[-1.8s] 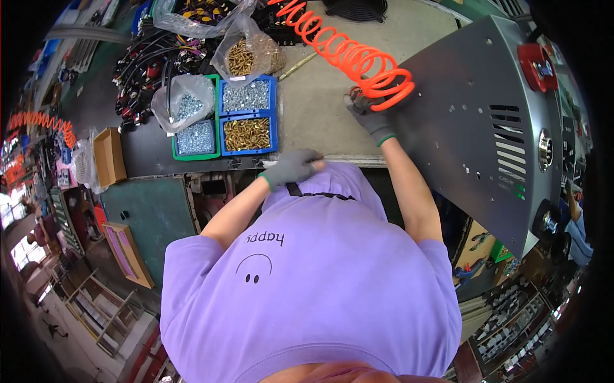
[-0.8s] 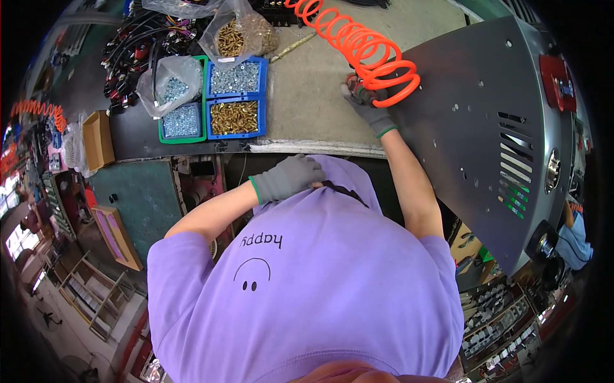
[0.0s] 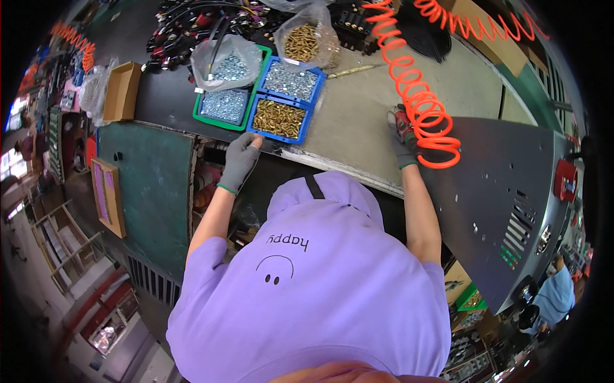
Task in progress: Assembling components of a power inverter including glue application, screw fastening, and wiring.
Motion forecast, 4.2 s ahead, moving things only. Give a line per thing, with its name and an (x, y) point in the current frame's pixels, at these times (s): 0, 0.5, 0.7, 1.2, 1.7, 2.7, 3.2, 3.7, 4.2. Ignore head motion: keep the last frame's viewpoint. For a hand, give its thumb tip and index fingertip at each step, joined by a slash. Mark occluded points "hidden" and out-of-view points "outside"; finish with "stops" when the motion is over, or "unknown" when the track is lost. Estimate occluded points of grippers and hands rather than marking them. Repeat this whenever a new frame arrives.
red pneumatic screwdriver with coiled hose: (404, 124) (443, 121) (452, 135) (451, 142) (448, 145) (446, 143) (443, 144) (442, 146) (432, 142)
left hand: (259, 139)/(261, 139) (320, 152)/(315, 150) (322, 171)/(313, 166) (295, 178)/(287, 180) (281, 193)/(278, 194) (344, 211)/(337, 208) (346, 211)/(343, 208) (343, 210)/(342, 208) (352, 196)/(347, 191)
right hand: (388, 114)/(397, 108) (409, 126)/(416, 105) (412, 136)/(422, 113) (410, 145)/(421, 122) (413, 152)/(417, 126) (408, 156)/(412, 130) (406, 156)/(412, 131) (408, 158)/(413, 133) (400, 160)/(407, 137)

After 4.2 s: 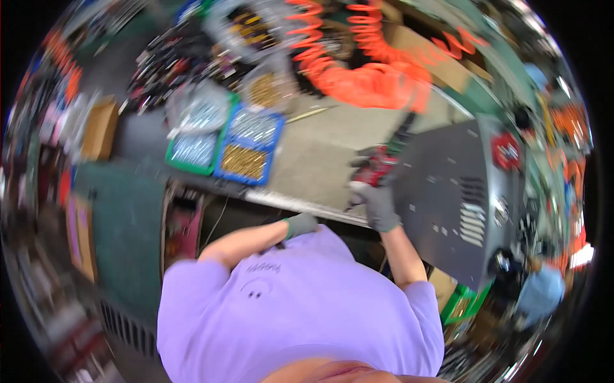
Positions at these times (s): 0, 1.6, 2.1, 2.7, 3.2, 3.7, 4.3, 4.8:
red pneumatic screwdriver with coiled hose: (380, 165) hidden hidden (570, 166) (565, 170) (564, 170) (565, 173) (579, 192)
left hand: (317, 232)/(311, 228) (215, 152)/(209, 144) (191, 147)/(187, 147) (384, 107)/(386, 113) (475, 87)/(466, 115) (475, 83)/(468, 109) (482, 89)/(475, 105) (492, 165)/(485, 143)

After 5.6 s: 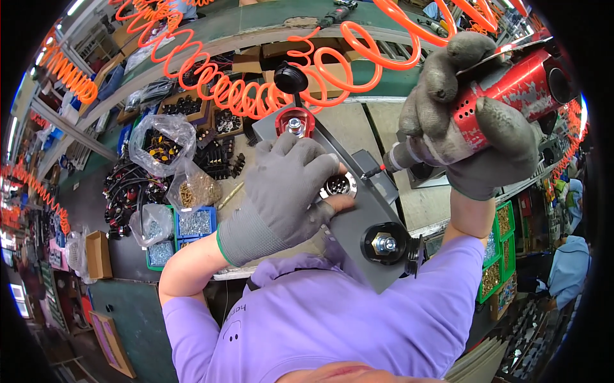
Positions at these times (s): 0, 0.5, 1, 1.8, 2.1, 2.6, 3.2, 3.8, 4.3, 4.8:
red pneumatic screwdriver with coiled hose: (489, 107) (487, 108) (479, 105) (455, 85) (456, 86) (455, 127) (439, 121) (441, 115) (455, 136) (426, 160)
grey metal inverter chassis panel: (345, 206) (347, 209) (348, 209) (350, 209) (350, 210) (329, 202) stops
left hand: (347, 199)/(342, 172) (341, 198)/(341, 174) (344, 196)/(345, 173) (343, 193)/(346, 171) (340, 194)/(345, 173) (251, 207)/(244, 198) (166, 252)/(164, 255) (153, 246)/(157, 247) (199, 193)/(206, 191) (253, 164)/(276, 173)
right hand: (494, 109)/(435, 28) (463, 129)/(410, 49) (457, 142)/(403, 53) (401, 98)/(385, 50) (402, 118)/(386, 63) (459, 134)/(421, 62) (436, 130)/(408, 69) (423, 129)/(398, 49) (487, 141)/(477, 43) (439, 164)/(425, 63)

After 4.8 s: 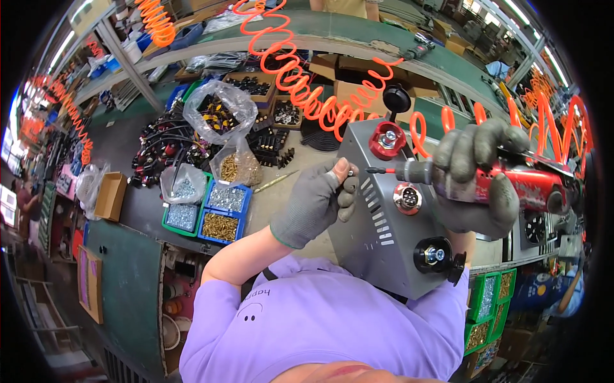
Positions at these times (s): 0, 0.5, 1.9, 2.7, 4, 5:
red pneumatic screwdriver with coiled hose: (494, 185) (485, 174) (505, 139) (499, 136) (499, 157) (494, 175)
left hand: (337, 158)/(351, 172) (349, 155)/(355, 185) (289, 217)/(291, 216) (290, 190)/(297, 190) (337, 165)/(342, 188) (352, 152)/(359, 176)
right hand: (499, 190)/(507, 128) (485, 178)/(494, 115) (488, 151)/(461, 82) (455, 147)/(448, 102) (498, 160)/(492, 85) (476, 180)/(488, 113)

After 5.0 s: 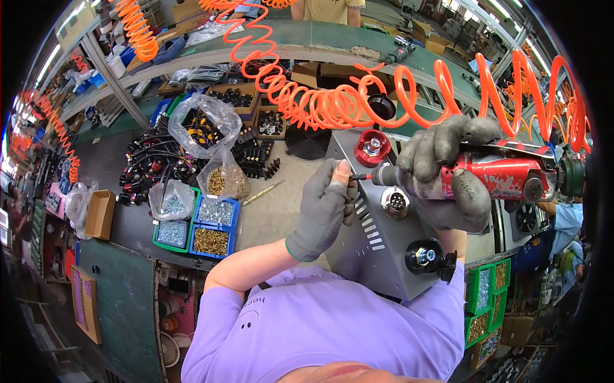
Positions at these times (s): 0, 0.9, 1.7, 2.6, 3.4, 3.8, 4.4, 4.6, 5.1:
red pneumatic screwdriver with coiled hose: (485, 178) (513, 139) (491, 110) (526, 126) (513, 242) (480, 306) (402, 324) (384, 309) (326, 322)
grey metal inverter chassis panel: (374, 220) (374, 214) (377, 207) (380, 211) (321, 250) (343, 235) (399, 229) stops
left hand: (342, 161)/(350, 184) (346, 172)/(326, 140) (352, 171)/(339, 139) (423, 231)/(426, 207) (196, 239)/(189, 212) (235, 191)/(244, 174) (348, 211)/(362, 208) (334, 288)/(360, 273) (325, 304)/(337, 302)
right hand: (467, 184)/(477, 118) (484, 152)/(471, 95) (453, 133)/(443, 88) (517, 119)/(500, 72) (508, 249)/(512, 214) (461, 311)/(472, 285) (373, 304)/(395, 299) (360, 287)/(378, 284) (324, 309)/(345, 300)

